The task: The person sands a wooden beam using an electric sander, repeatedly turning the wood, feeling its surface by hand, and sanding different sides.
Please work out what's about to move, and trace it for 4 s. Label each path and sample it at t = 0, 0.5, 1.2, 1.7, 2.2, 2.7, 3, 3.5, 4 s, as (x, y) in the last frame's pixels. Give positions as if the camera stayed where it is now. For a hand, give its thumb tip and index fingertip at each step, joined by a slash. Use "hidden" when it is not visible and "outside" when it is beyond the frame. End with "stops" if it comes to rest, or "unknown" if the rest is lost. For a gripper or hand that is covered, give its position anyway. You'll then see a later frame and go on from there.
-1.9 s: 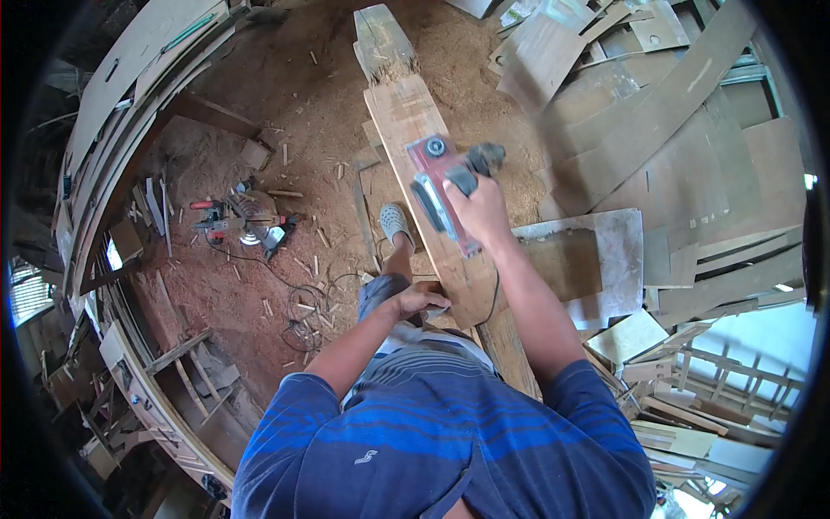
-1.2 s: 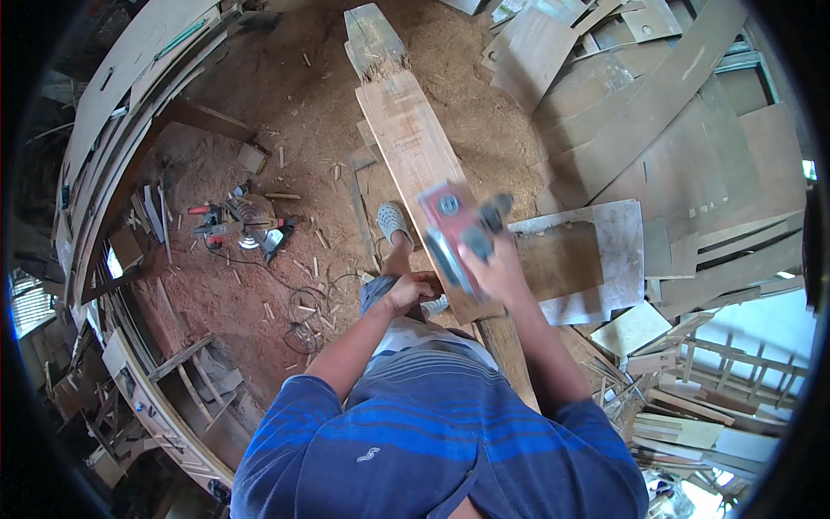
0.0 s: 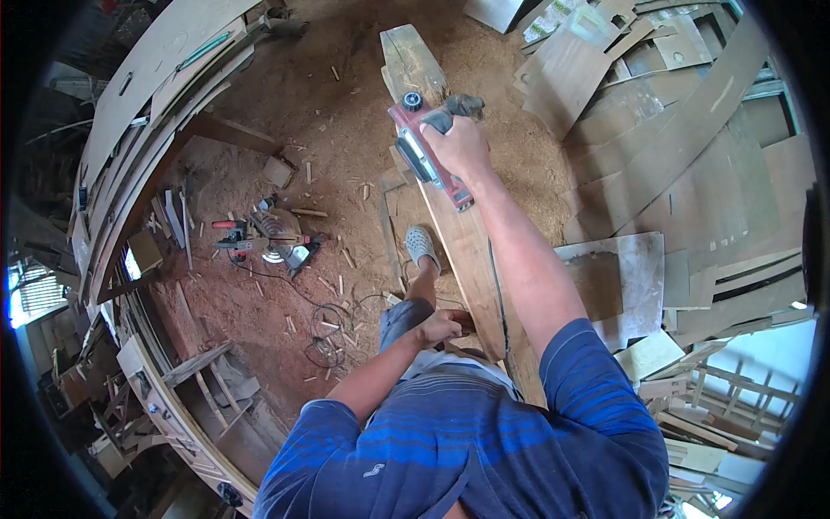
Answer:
red electric hand planer: (429, 147) (432, 103) (603, 394) (588, 389) (588, 390) (584, 395) (576, 400) (543, 399) (526, 379)
thick light wooden plank: (464, 231) (464, 227) (491, 296) (507, 361) (508, 363) (513, 347) (484, 263) (487, 259) (480, 248)
left hand: (457, 335)/(478, 321) (466, 334)/(478, 322) (468, 394)/(483, 360) (449, 411)/(461, 390) (448, 409)/(463, 394) (450, 397)/(493, 367) (495, 345)/(498, 335) (479, 324)/(493, 333) (470, 317)/(489, 333)
right hand: (426, 128)/(437, 134) (447, 112)/(452, 109) (610, 411)/(599, 417) (598, 404)/(589, 406) (598, 403)/(589, 404) (593, 409)/(584, 413) (583, 416)/(575, 416) (548, 419)/(549, 408) (534, 399)/(534, 387)

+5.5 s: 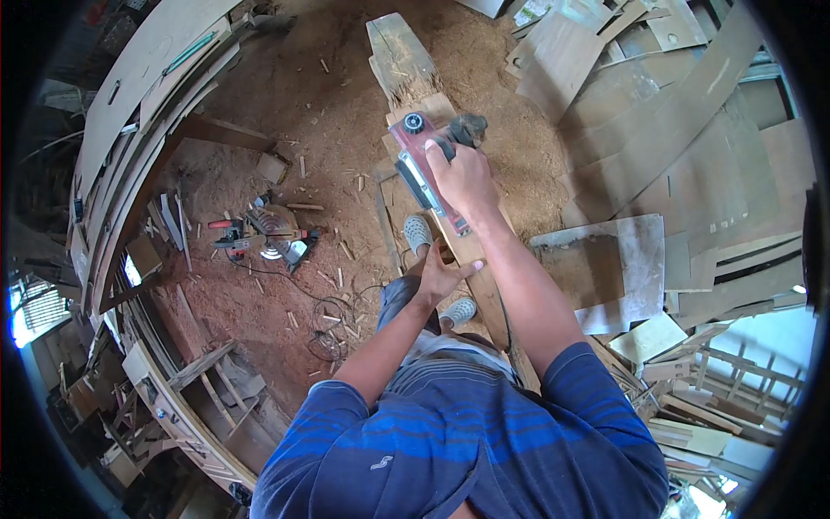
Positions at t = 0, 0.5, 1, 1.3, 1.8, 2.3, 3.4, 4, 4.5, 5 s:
red electric hand planer: (432, 166) (398, 111) (477, 162) (558, 343) (537, 354) (512, 276) (433, 117) (421, 90) (580, 306) (561, 362)
thick light wooden plank: (459, 214) (451, 200) (461, 215) (474, 226) (484, 234) (466, 214) (460, 204) (454, 198) (478, 221) (476, 230)
left hand: (477, 266)/(439, 241) (464, 221)/(429, 206) (448, 242)/(429, 220) (458, 249)/(449, 226) (460, 247)/(455, 227) (440, 244)/(441, 226) (439, 248)/(439, 225) (447, 248)/(440, 221) (503, 251)/(500, 207) (450, 210)/(431, 186)
right hand: (432, 144)/(442, 159) (392, 75)/(408, 102) (524, 189)/(507, 204) (580, 363)/(566, 375) (556, 369)/(547, 372) (535, 277)/(523, 287) (441, 77)/(439, 109) (419, 54)/(425, 86) (582, 338)/(586, 330) (565, 385)/(568, 375)

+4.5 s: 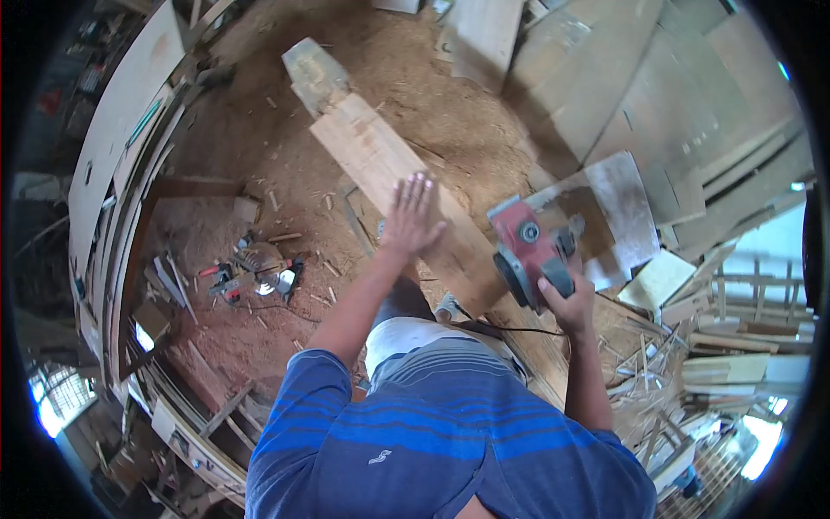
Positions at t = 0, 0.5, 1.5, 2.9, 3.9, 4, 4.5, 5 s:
red electric hand planer: (529, 252) (536, 317) (446, 203) (333, 94) (558, 352) (552, 357) (545, 364) (547, 365)
thick light wooden plank: (410, 199) (419, 210) (406, 192) (393, 184) (412, 232) (412, 275) (354, 320) (357, 323)
left hand: (443, 221)/(428, 180) (385, 197)/(365, 181) (385, 203)/(358, 183) (386, 204)/(354, 187) (447, 332)/(452, 314) (428, 383)/(435, 343) (344, 373)/(344, 349) (347, 372)/(346, 353)
right hand: (540, 284)/(546, 276) (546, 341)/(550, 330) (457, 213)/(460, 203) (320, 76)/(337, 83) (565, 359)/(567, 357) (559, 362)/(563, 356) (551, 360)/(561, 350) (554, 359)/(560, 349)

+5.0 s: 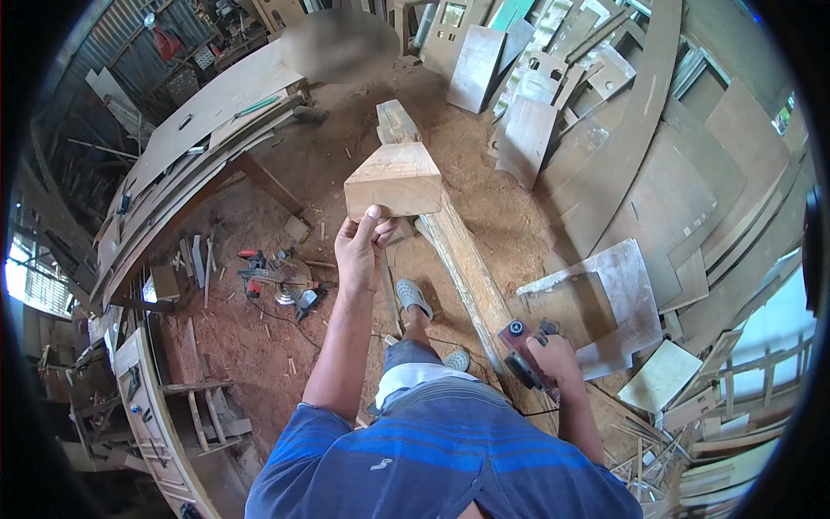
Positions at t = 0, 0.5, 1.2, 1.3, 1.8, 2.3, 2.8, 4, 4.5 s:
red electric hand planer: (527, 353) (527, 351) (525, 337) (525, 334) (525, 334) (522, 332) (523, 319) (453, 255) (430, 208)
thick light wooden plank: (393, 175) (411, 220) (444, 185) (445, 183) (465, 203) (453, 198) (456, 213) (433, 207) (423, 197)
left hand: (371, 210)/(374, 207) (384, 230)/(402, 238) (433, 202)/(419, 176) (450, 208)/(442, 178) (482, 241)/(478, 220) (473, 230)/(472, 214) (463, 222)/(455, 189) (427, 298)/(418, 290) (464, 291)/(432, 263)
right hand: (533, 340)/(540, 343) (534, 338)/(543, 342) (533, 333)/(540, 341) (532, 331)/(541, 338) (530, 330)/(539, 337) (529, 332)/(536, 338) (524, 336)/(535, 338) (456, 252)/(465, 257) (432, 195)/(440, 204)

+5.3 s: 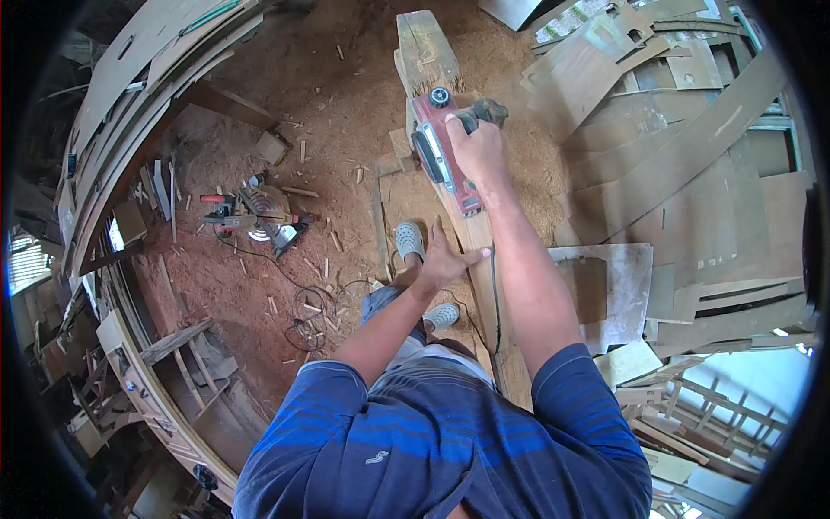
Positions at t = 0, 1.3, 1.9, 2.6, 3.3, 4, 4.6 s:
red electric hand planer: (449, 147) (569, 330) (533, 384) (523, 312) (492, 195) (457, 104) (551, 206)
thick light wooden plank: (476, 214) (510, 253) (507, 269) (500, 229) (488, 215) (479, 189) (490, 216)
left hand: (488, 255)/(432, 220) (503, 292)/(500, 248) (488, 261)/(461, 221) (458, 248)/(460, 227) (469, 249)/(451, 223) stops
right hand: (452, 120)/(462, 133) (575, 358)/(572, 353) (538, 403)/(537, 397) (533, 325)/(532, 320) (503, 176)/(504, 190) (461, 69)/(470, 94) (581, 248)/(569, 251)

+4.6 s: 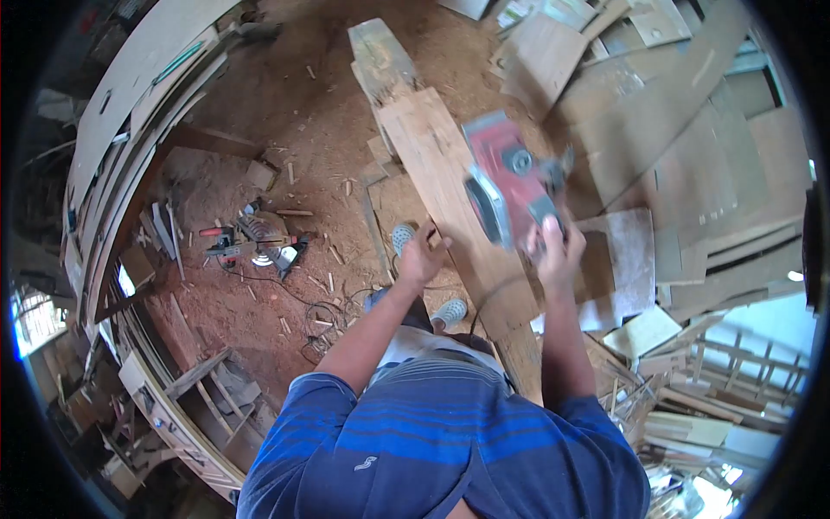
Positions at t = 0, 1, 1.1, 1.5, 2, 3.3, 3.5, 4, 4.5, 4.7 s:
red electric hand planer: (508, 182) (537, 329) (536, 319) (514, 266) (482, 189) (445, 78) (533, 212) (563, 391) (555, 392) (555, 394)
thick light wooden plank: (455, 204) (467, 222) (466, 216) (457, 204) (459, 204) (455, 207) (458, 207) (464, 227) (461, 265) (479, 354)
left hand: (447, 241)/(431, 221) (460, 248)/(443, 219) (459, 246)/(441, 217) (457, 246)/(430, 221) (459, 245)/(431, 220) (457, 245)/(431, 220) (466, 269)/(447, 248) (482, 322)/(479, 316) (457, 354)/(465, 336) (440, 430)/(444, 382)
right hand: (547, 218)/(537, 224) (556, 341)/(548, 345) (554, 329)/(547, 333) (537, 261)/(530, 278) (498, 168)/(496, 191) (479, 89)/(465, 103) (557, 254)/(552, 249) (564, 398)/(568, 393) stops

